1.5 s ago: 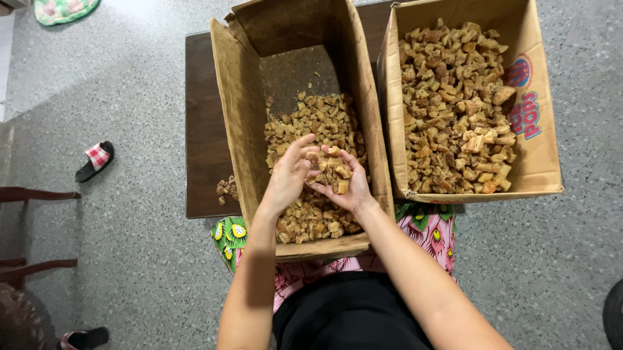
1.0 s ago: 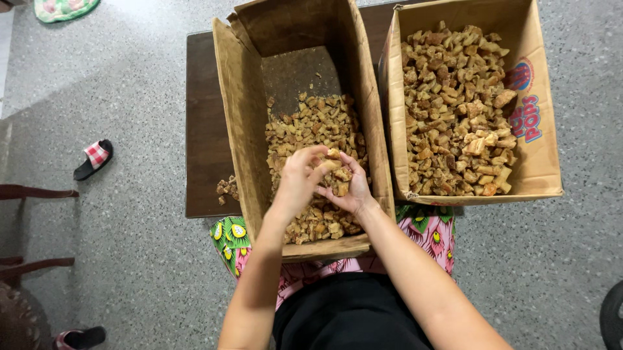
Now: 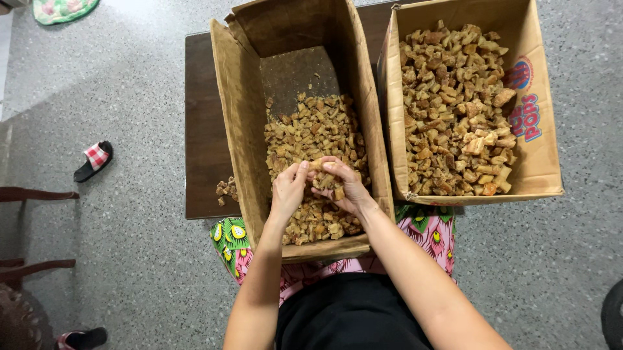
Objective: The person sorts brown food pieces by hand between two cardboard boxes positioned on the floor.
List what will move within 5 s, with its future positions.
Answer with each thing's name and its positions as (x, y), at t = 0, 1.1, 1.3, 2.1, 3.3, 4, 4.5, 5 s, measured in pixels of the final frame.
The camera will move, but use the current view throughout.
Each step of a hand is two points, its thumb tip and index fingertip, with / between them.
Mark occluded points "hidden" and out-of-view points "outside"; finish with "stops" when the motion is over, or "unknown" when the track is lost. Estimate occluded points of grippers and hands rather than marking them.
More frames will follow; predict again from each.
handful of brown food pieces: (326, 180) (328, 183) (326, 185) (325, 186) (351, 167) hidden hidden hidden
left hand: (304, 162)/(309, 170) (315, 173)/(313, 164) (314, 173)/(310, 169) (312, 174)/(313, 171) (279, 170)/(277, 164) (319, 202)/(291, 178) (316, 212)/(303, 188) (308, 163)/(318, 156)
right hand: (326, 165)/(322, 160) (330, 160)/(320, 163) (320, 170)/(314, 167) (317, 176)/(313, 173) (386, 139)/(349, 142) (367, 133)/(374, 123) (340, 167)/(339, 164) (340, 152)/(315, 157)

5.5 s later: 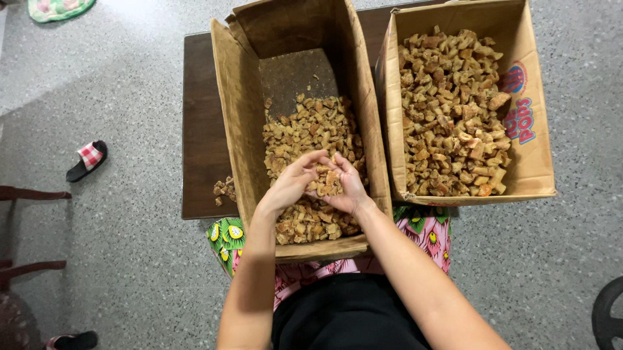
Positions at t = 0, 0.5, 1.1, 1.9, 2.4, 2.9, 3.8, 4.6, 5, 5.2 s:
handful of brown food pieces: (326, 181) (322, 185) (324, 181) (331, 176) (321, 192) (321, 181) (329, 176) hidden hidden hidden
left hand: (316, 172)/(327, 153) (305, 154)/(313, 146) (283, 161)/(286, 152) (313, 211)/(323, 203) (295, 173)/(304, 169) (289, 169)/(294, 161) (266, 174)/(259, 165) (300, 146)/(274, 117) (321, 151)/(293, 133) (323, 188)/(311, 166)
right hand: (338, 155)/(315, 157) (332, 159)/(311, 167) (333, 156)/(311, 157) (332, 159)/(322, 148) (311, 178)/(302, 178) (325, 163)/(310, 158) (343, 146)/(318, 154) (479, 97)/(496, 77) (339, 156)/(341, 147) (343, 161)/(347, 155)

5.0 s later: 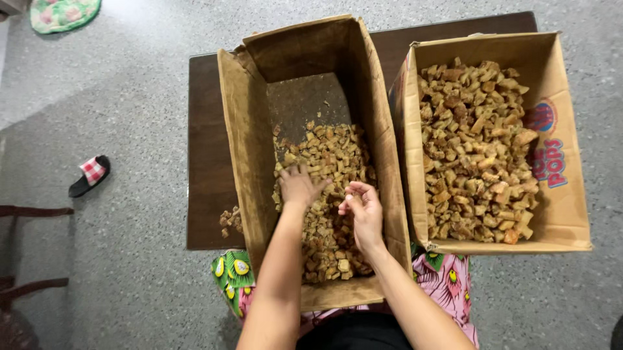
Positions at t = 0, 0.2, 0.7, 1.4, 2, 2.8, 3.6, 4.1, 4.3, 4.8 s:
plain brown cardboard box: (311, 161) (311, 161) (311, 161) (311, 161) (310, 173) (317, 175) stops
handful of brown food pieces: hidden hidden (333, 237) (341, 220) (350, 214) (363, 204) (354, 213) (342, 219) stops
left hand: (332, 180)/(301, 159) (334, 220)/(320, 195) (333, 256)/(341, 229) (329, 215)/(331, 188) (266, 219)/(255, 205) (320, 203)/(327, 190) (303, 233)/(309, 216) (337, 205)/(343, 199) (324, 207)/(333, 187) (321, 210)/(322, 181)
right hand: (353, 193)/(355, 183) (355, 193)/(359, 186) (352, 193)/(345, 191) (352, 189)/(327, 199) (358, 186)/(340, 191) (384, 186)/(365, 174) (371, 190)/(349, 178) (356, 196)/(330, 191) stops

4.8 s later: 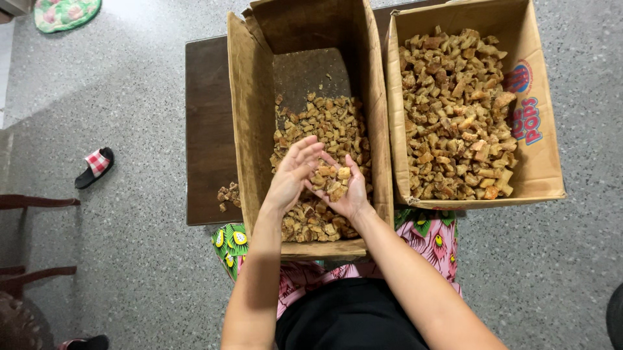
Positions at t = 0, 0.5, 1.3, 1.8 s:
left hand: (313, 165)/(314, 138) (333, 198)/(331, 182) (307, 171)/(309, 165) (316, 175)/(314, 162)
right hand: (349, 155)/(319, 151) (350, 154)/(322, 152) (321, 168)/(312, 168) (344, 156)/(317, 153)

